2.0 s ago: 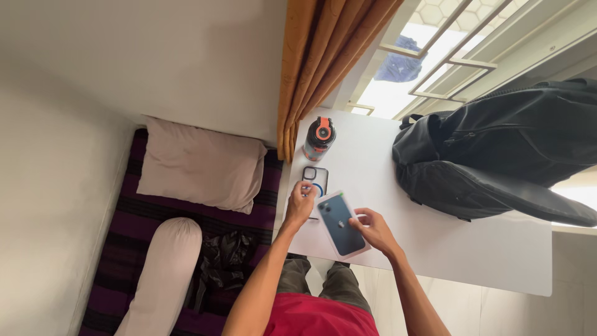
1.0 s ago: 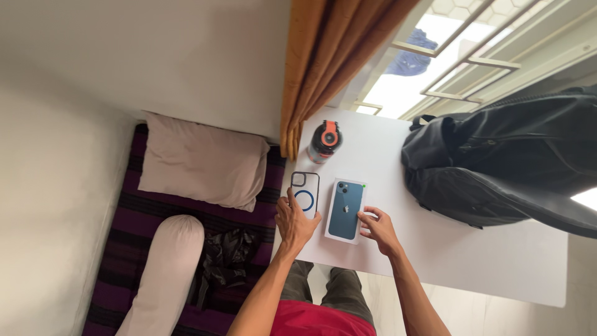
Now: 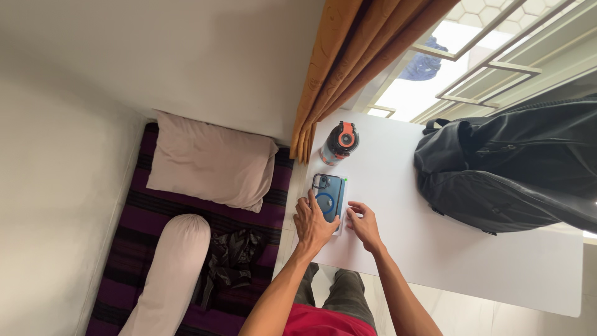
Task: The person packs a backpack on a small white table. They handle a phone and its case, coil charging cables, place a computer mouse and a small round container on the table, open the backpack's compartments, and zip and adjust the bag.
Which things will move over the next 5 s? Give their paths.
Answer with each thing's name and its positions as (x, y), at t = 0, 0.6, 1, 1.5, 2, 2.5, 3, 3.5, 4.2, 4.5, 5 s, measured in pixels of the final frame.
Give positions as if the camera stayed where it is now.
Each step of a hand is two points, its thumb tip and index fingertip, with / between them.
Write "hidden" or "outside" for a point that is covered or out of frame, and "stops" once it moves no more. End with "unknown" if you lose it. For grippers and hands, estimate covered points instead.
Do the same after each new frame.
black backpack: (508, 170) (508, 170) (508, 170) (508, 170) (508, 170) (523, 155) (514, 168) (514, 179) (514, 171) (526, 171) (575, 167)
coiled gray charging cable: hidden hidden hidden hidden hidden hidden hidden hidden (521, 197) (545, 196) (578, 202)
left hand: (338, 219)/(309, 191) (342, 218)/(311, 190) (342, 220)/(317, 192) (392, 224)/(386, 186) (490, 229)/(488, 185) (516, 191)/(497, 171) (498, 222)/(501, 181) (514, 215)/(506, 193) (513, 193)/(507, 191) (533, 194)/(535, 188) (549, 200)/(564, 192)
right hand: (348, 210)/(349, 204) (353, 239)/(362, 209) (355, 241)/(365, 211) (405, 239)/(429, 207) (516, 258)/(554, 227) (591, 222)/outside (540, 219)/(563, 190) (514, 242)/(539, 204) (501, 242)/(528, 214) (522, 240)/(539, 215) (588, 216)/outside

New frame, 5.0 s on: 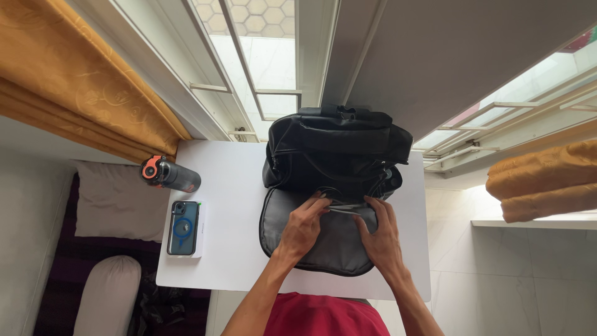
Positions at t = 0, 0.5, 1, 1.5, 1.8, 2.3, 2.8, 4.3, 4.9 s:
coiled gray charging cable: (345, 207) (328, 202) (283, 204) (201, 235) (165, 256) (163, 266) (213, 276) (227, 282) (226, 275)
left hand: (319, 209)/(329, 201) (308, 202)/(311, 198) (259, 197)/(266, 193) (186, 227)/(196, 230) (146, 248)/(158, 247) (153, 262)/(165, 260) (203, 266)/(209, 267) (215, 284)/(218, 273) (212, 265)/(215, 260)
right hand: (356, 218)/(368, 197) (351, 210)/(357, 194) (317, 200)/(310, 186) (235, 219)/(229, 209) (205, 241)/(201, 229) (206, 248)/(200, 237) (240, 263)/(237, 255) (248, 260)/(246, 265) (246, 266)/(242, 267)

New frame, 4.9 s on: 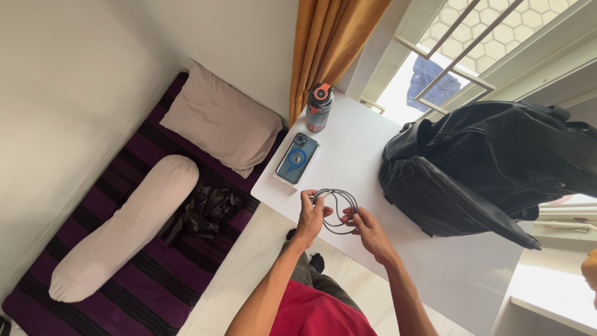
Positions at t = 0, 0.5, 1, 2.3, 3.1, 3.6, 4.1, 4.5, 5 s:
black backpack: (483, 170) (483, 170) (483, 170) (483, 170) (500, 167) (486, 188) (484, 191) (478, 188) (481, 184)
coiled gray charging cable: (336, 211) (357, 168) (355, 141) (352, 133) stops
white wired earphones: hidden hidden hidden hidden hidden hidden (456, 200) (456, 200) (440, 202)
left hand: (320, 198)/(319, 195) (347, 156)/(346, 154) (346, 142)/(335, 131) (348, 165)/(344, 137) (434, 165)/(434, 150) (435, 222)/(444, 197) (439, 226)/(446, 199) (440, 204)/(440, 190) (426, 201)/(428, 197)
right hand: (354, 213)/(344, 212) (369, 177)/(365, 176) (367, 144)/(366, 144) (354, 150)/(368, 132) (453, 183)/(479, 164) (459, 231)/(485, 206) (433, 244)/(466, 209) (424, 234)/(454, 217) (422, 234)/(451, 216)

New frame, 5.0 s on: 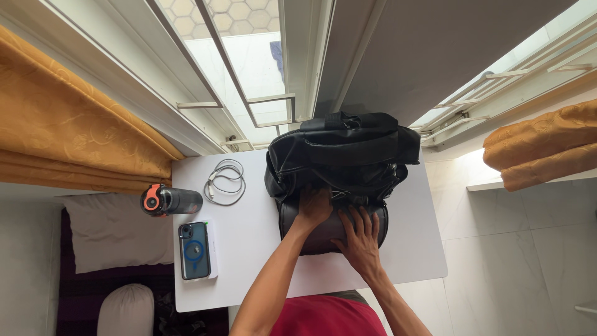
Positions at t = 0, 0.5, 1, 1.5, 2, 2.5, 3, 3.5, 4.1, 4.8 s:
white wired earphones: (337, 193) (320, 200) (316, 200) (305, 207) (268, 213) (259, 210) (282, 209) (320, 204) (296, 215) (178, 255)
short black USB cable: hidden hidden hidden hidden hidden (301, 199) (323, 192) (357, 197) (376, 189) (264, 223)
left hand: (328, 197)/(329, 190) (308, 199)/(316, 202) (300, 206)/(312, 209) (285, 214)/(303, 212) (235, 224)/(252, 218) (203, 224)/(221, 216) (257, 214)/(261, 212) (312, 212)/(316, 214) (232, 213)/(246, 219) (180, 251)/(197, 253)
right hand: (332, 240)/(341, 211) (331, 243)/(341, 209) (329, 251)/(341, 204) (321, 217)/(334, 188) (309, 205)/(310, 194) (305, 202)/(307, 196) (321, 209)/(323, 202) (355, 212)/(356, 207) (375, 203)/(376, 196) (270, 237)/(269, 229)

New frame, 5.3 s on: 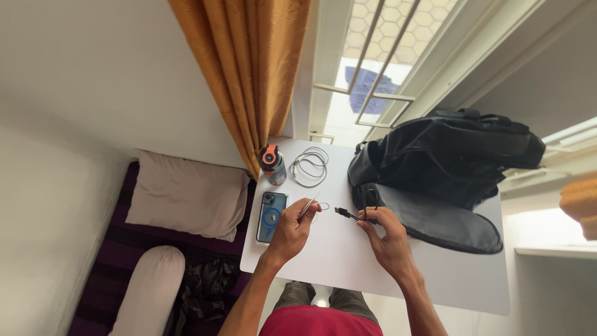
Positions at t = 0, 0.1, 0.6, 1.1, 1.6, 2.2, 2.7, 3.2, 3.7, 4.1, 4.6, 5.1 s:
white wired earphones: (313, 205) (315, 207) (333, 226) (329, 218) (320, 221) (315, 215) (315, 215) (322, 214) (323, 217) (327, 226) (340, 229) (345, 223)
short black USB cable: (362, 209) (366, 212) (374, 244) (374, 253) (364, 250) (332, 211) (310, 176) (304, 176) stops
left hand: (317, 205)/(318, 211) (318, 206)/(319, 211) (332, 220)/(326, 223) (337, 223)/(335, 220) (336, 232)/(334, 224) (325, 232)/(326, 219) (314, 186)/(309, 179) (317, 202)/(311, 193) (324, 229)/(319, 208) (318, 226)/(319, 223) (337, 224)/(336, 220) (339, 212)/(338, 216)
right hand: (359, 223)/(362, 215) (363, 226)/(366, 220) (372, 259)/(374, 252) (372, 264)/(375, 261) (361, 260)/(363, 260) (336, 220)/(340, 211) (328, 225)/(336, 207) (335, 230)/(340, 215) (336, 228)/(339, 222) (338, 235)/(342, 228) (344, 239)/(347, 231) (349, 229)/(352, 220)

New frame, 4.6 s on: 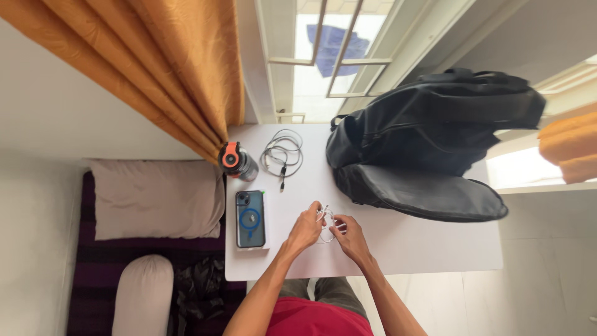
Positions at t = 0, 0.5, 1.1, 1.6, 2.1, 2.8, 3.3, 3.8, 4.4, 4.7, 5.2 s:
white wired earphones: (326, 222) (329, 219) (311, 214) (290, 185) (278, 156) (273, 150) (278, 155) stops
left hand: (321, 215)/(321, 211) (322, 205)/(321, 209) (302, 196)/(305, 201) (283, 174)/(288, 178) (272, 152)/(278, 160) (278, 166)/(259, 149) (291, 192)/(283, 172) (307, 199)/(300, 176) (347, 193)/(341, 173) (378, 182)/(371, 167) (339, 201)/(312, 181)
right hand: (331, 228)/(333, 219) (335, 221)/(337, 210) (318, 211)/(313, 204) (298, 184)/(298, 184) (297, 156)/(296, 155) (288, 166)/(290, 154) (300, 194)/(303, 171) (322, 213)/(322, 184) (392, 197)/(402, 177) (414, 190)/(420, 178) (355, 206)/(351, 175)

